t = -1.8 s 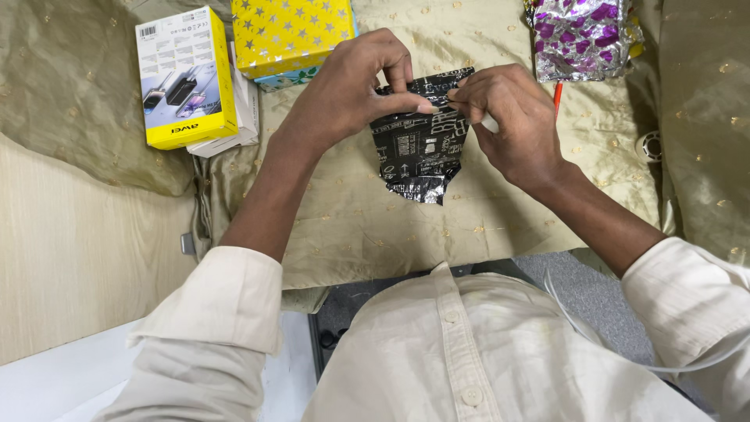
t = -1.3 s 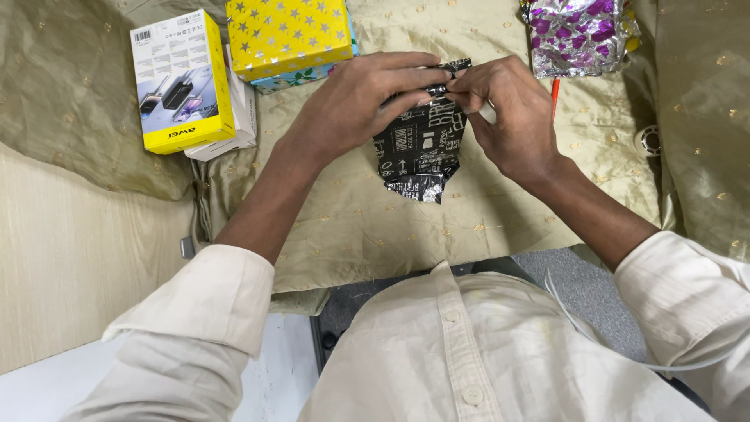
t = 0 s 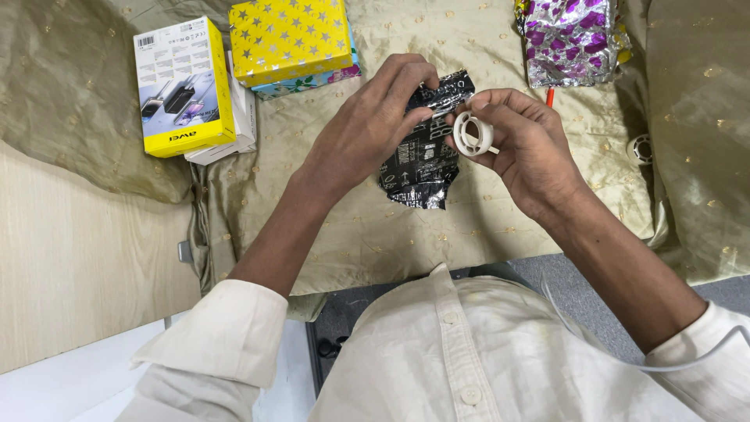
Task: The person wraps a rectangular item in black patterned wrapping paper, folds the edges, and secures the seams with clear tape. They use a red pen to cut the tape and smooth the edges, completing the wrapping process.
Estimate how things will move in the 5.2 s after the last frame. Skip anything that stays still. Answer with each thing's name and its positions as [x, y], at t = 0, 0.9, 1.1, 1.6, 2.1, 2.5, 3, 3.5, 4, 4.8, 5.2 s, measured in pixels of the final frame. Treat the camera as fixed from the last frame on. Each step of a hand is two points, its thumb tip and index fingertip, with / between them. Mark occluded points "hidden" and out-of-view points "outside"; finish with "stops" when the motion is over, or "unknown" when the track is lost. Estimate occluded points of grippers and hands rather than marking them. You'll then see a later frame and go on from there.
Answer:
box wrapped in black patterned paper: [424, 143] [432, 145] [433, 146] [432, 148] [431, 148] [432, 148] [433, 146] [431, 142] [426, 126] [419, 114] [419, 115]
clear tape roll with white core: [472, 134] [480, 154] [477, 148] [467, 152] [465, 152] [467, 152] [467, 146] [464, 146] [455, 140] [449, 149] [446, 153]
left hand: [430, 116]/[431, 78] [439, 132]/[433, 98] [442, 132]/[435, 99] [443, 136]/[437, 103] [436, 141]/[456, 103] [429, 141]/[456, 105] [423, 134]/[460, 104] [422, 124]/[459, 101] [419, 112]/[452, 84] [442, 116]/[441, 70] [455, 128]/[435, 71]
right hand: [484, 106]/[471, 106] [472, 120]/[465, 122] [464, 120]/[461, 112] [462, 114]/[458, 112] [461, 116]/[479, 93] [464, 119]/[482, 106] [463, 119]/[477, 114] [463, 120]/[471, 118] [457, 117]/[465, 134] [457, 134]/[448, 157] [474, 139]/[452, 161]

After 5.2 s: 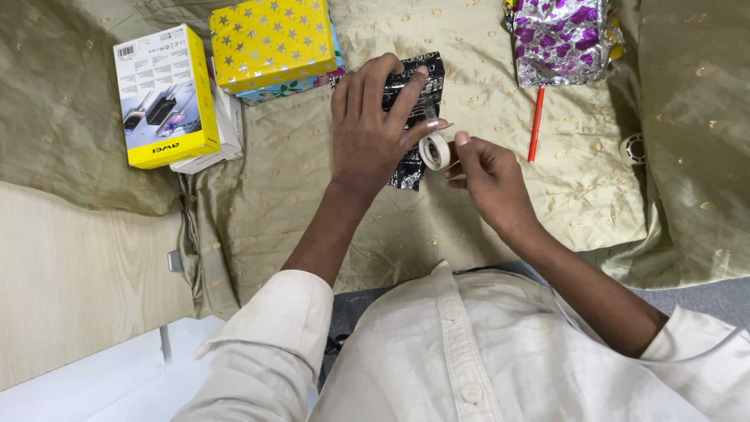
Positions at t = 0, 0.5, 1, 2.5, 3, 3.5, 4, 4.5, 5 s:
red pen: [536, 124] [535, 126] [510, 84] [479, 58] [463, 68] [462, 73] [502, 59] [460, 78] [470, 101]
left hand: [441, 127]/[419, 72] [443, 125]/[419, 74] [445, 126]/[418, 74] [437, 122]/[415, 76] [437, 120]/[415, 74] [436, 116]/[418, 72] [452, 137]/[426, 71] [447, 145]/[424, 68] [448, 144]/[421, 73]
right hand: [460, 137]/[441, 159] [530, 153]/[549, 143] [508, 109]/[509, 90] [462, 69]/[476, 49] [445, 78]/[457, 63] [445, 77]/[457, 65] [488, 66]/[489, 69] [423, 104]/[443, 86] [449, 99]/[441, 92]

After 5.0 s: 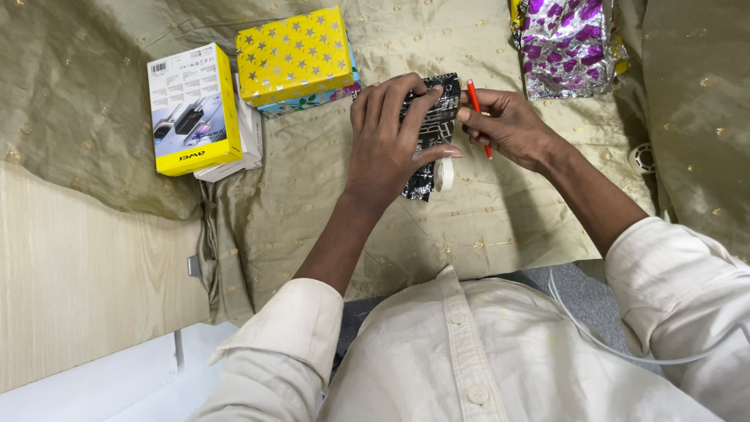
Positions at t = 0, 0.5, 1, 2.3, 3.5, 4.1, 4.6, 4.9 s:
box wrapped in black patterned paper: [424, 131] [423, 132] [418, 126] [416, 115] [429, 123] [435, 128] stops
clear tape roll with white core: [443, 173] [441, 170] [434, 161] [455, 144] [438, 149] [449, 155] [451, 157] [445, 156]
red pen: [479, 118] [508, 97] [530, 125] stops
left hand: [458, 159]/[434, 92] [454, 157]/[428, 71] [444, 138]/[403, 64] [402, 105]/[390, 76] [414, 123]/[400, 94] [424, 139]/[410, 94] [424, 141]/[414, 99] [422, 138]/[414, 104]
right hand: [459, 117]/[451, 110] [491, 110]/[490, 103] [453, 99]/[435, 136] [442, 111]/[445, 110] [427, 108]/[425, 105] [429, 120]/[429, 113] [424, 111]/[461, 97] [440, 126]/[460, 108]

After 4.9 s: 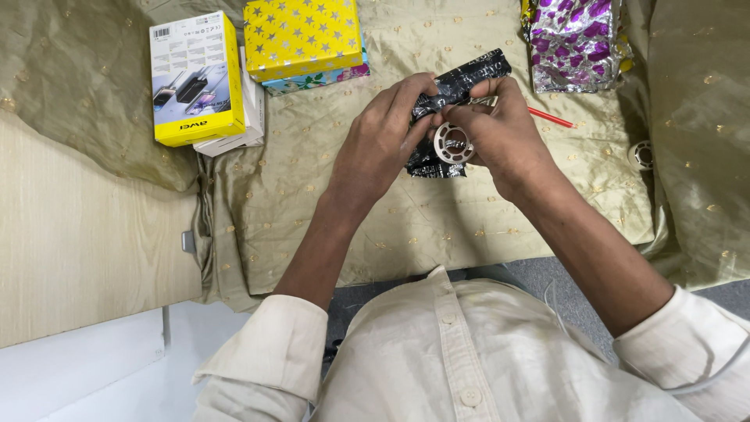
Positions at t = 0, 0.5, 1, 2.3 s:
clear tape roll with white core: [454, 142] [455, 141] [447, 140] [433, 129]
left hand: [433, 121]/[428, 84] [427, 123]/[430, 102] [430, 106]/[426, 92] [426, 109]/[421, 65]
right hand: [451, 110]/[473, 92] [443, 112]/[456, 116] [439, 116]/[455, 124] [447, 126]/[428, 144]

